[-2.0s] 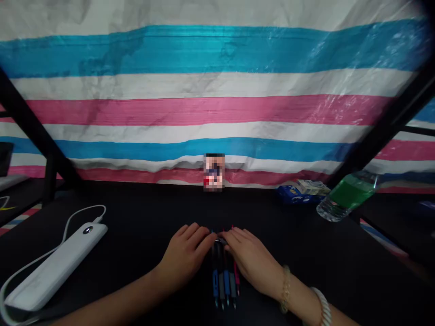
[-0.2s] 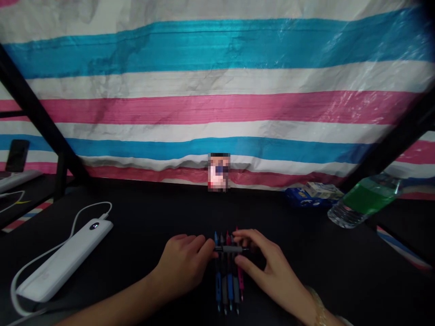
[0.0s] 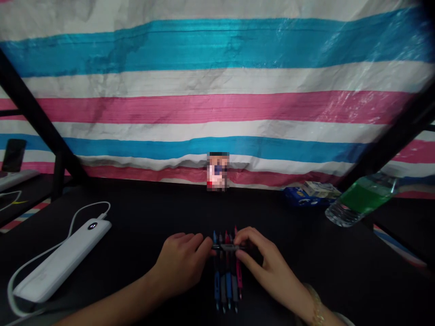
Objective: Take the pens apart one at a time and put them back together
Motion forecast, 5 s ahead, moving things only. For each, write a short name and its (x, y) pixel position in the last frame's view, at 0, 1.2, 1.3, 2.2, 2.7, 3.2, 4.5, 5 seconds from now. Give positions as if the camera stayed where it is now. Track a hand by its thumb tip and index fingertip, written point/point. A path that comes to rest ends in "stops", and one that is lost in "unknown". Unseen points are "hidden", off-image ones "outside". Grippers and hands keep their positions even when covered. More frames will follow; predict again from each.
black pen with gray grip: (216, 247) (220, 241) (221, 240) (226, 234) (226, 236) (225, 239) (218, 245) (217, 243)
left hand: (214, 248)/(210, 248) (205, 243)/(209, 243) (204, 242)/(209, 241) (198, 232)/(203, 232) (201, 240)/(207, 238) (201, 241)/(208, 239) (211, 249)/(215, 243) (212, 245)/(215, 240)
right hand: (237, 246)/(236, 248) (243, 243)/(245, 245) (244, 243)/(246, 244) (259, 236)/(263, 236) (261, 238)/(264, 237) (260, 238)/(263, 238) (241, 246)/(239, 247) (243, 245)/(241, 253)

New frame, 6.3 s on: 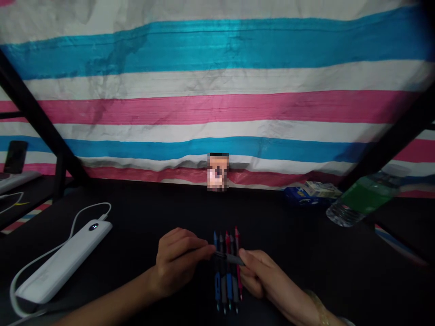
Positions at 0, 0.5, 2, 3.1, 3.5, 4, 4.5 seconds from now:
black pen with gray grip: (217, 254) (215, 246) (184, 256) (169, 258) (163, 258) (162, 252) (162, 252)
left hand: (204, 249)/(219, 248) (206, 236)/(198, 198) (193, 222)/(187, 211) (178, 231)/(178, 221) (175, 229)/(177, 228) (191, 251)/(197, 251) (186, 239)/(194, 238)
right hand: (239, 246)/(256, 279) (234, 257)/(234, 287) (242, 243)/(235, 249) (234, 202)/(228, 188) (228, 194)/(225, 179) (227, 195)/(221, 187) (229, 193)/(225, 183)

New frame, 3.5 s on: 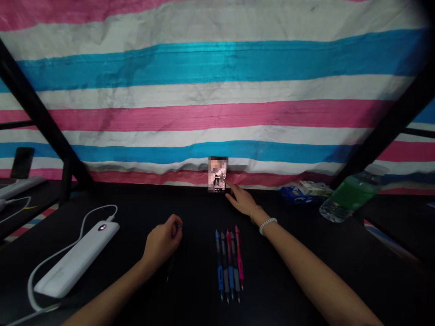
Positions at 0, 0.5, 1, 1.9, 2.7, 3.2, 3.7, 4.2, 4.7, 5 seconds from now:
black pen with gray grip: (172, 253) (174, 243) stops
blue pen with blue grip: (220, 264) (220, 264) (220, 264) (217, 264) (219, 250) (218, 257) (219, 246) (219, 250) (220, 246) (221, 241)
left hand: (180, 229)/(182, 227) (196, 247)/(202, 248) (191, 236)/(199, 235) (217, 258)/(220, 263) (220, 252)/(219, 249) (220, 254)/(208, 271) (216, 249)/(215, 245) (217, 251)/(216, 247) (211, 251)/(217, 250) (212, 240)/(214, 247)
right hand: (229, 195)/(226, 181) (228, 196)/(222, 188) (230, 194)/(225, 185) (242, 187)/(233, 189) (239, 256)/(235, 261) (234, 253)/(231, 254) (237, 247)/(239, 247) (238, 248)/(240, 256) (238, 244)/(239, 247) (241, 242)/(243, 242)

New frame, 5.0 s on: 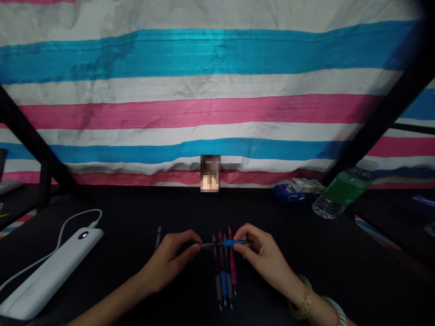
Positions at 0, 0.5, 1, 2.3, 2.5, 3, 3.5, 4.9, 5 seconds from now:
blue pen with blue grip: (211, 244) (208, 233) (210, 241) (192, 234) (194, 230) (211, 234) (215, 249) stops
left hand: (202, 244)/(204, 250) (197, 233)/(192, 234) (202, 240)/(196, 239) (192, 231)/(190, 230) (194, 231)/(190, 232) (195, 234)/(192, 238) (209, 253)/(207, 250) (207, 250)/(206, 248) (206, 249)/(206, 247)
right hand: (232, 244)/(235, 243) (240, 229)/(243, 233) (231, 246)/(223, 245) (239, 243)/(237, 233) (239, 240)/(239, 233) (240, 237)/(239, 238) (237, 249)/(228, 246) (234, 245)/(237, 257) (233, 248)/(234, 252)

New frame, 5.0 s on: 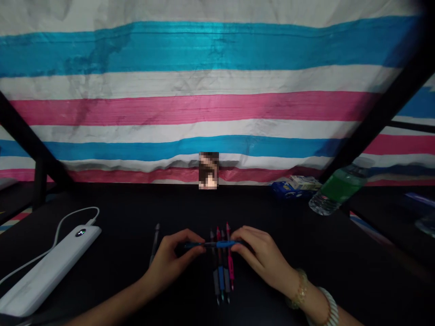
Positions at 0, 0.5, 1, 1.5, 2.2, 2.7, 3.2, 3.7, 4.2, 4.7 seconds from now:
blue pen with blue grip: (211, 244) (217, 249) (213, 249) (206, 253) (170, 235) (169, 268) (165, 271) (166, 267) (160, 251) (162, 246)
left hand: (205, 245)/(205, 244) (204, 250)/(205, 249) (203, 253)/(204, 250) (208, 252)/(206, 251) (180, 211)/(181, 213) (191, 236)/(188, 218) (189, 233)/(184, 216) (187, 230)/(183, 215) (173, 230)/(174, 216) (211, 269)/(222, 266)
right hand: (231, 244)/(232, 249) (231, 244)/(235, 255) (233, 245)/(238, 260) (226, 253)/(221, 260) (225, 276)/(211, 252) (228, 263)/(213, 248) (230, 262)/(215, 248) (231, 261)/(215, 247) (231, 261)/(216, 247) (243, 241)/(232, 236)

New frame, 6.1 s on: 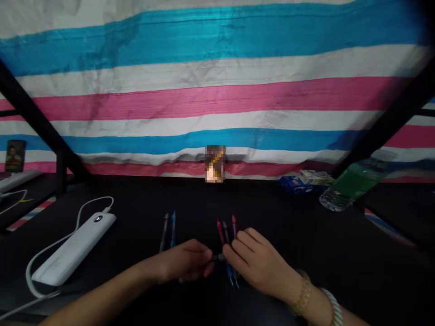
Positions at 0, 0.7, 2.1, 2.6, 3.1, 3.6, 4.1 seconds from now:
black pen with gray grip: (209, 259) (213, 240) (219, 220) (219, 221) (220, 226) (216, 231) (216, 228)
left hand: (216, 250)/(208, 279) (211, 242)/(212, 238) (200, 224)/(200, 216) (200, 225)/(199, 217) (203, 227)/(202, 224) (208, 234)/(205, 231) (207, 230)/(203, 228)
right hand: (232, 253)/(224, 252) (233, 239)/(235, 243) (254, 224)/(257, 223) (254, 225)/(258, 224) (251, 226)/(255, 227) (238, 232)/(239, 232) (241, 226)/(240, 232)

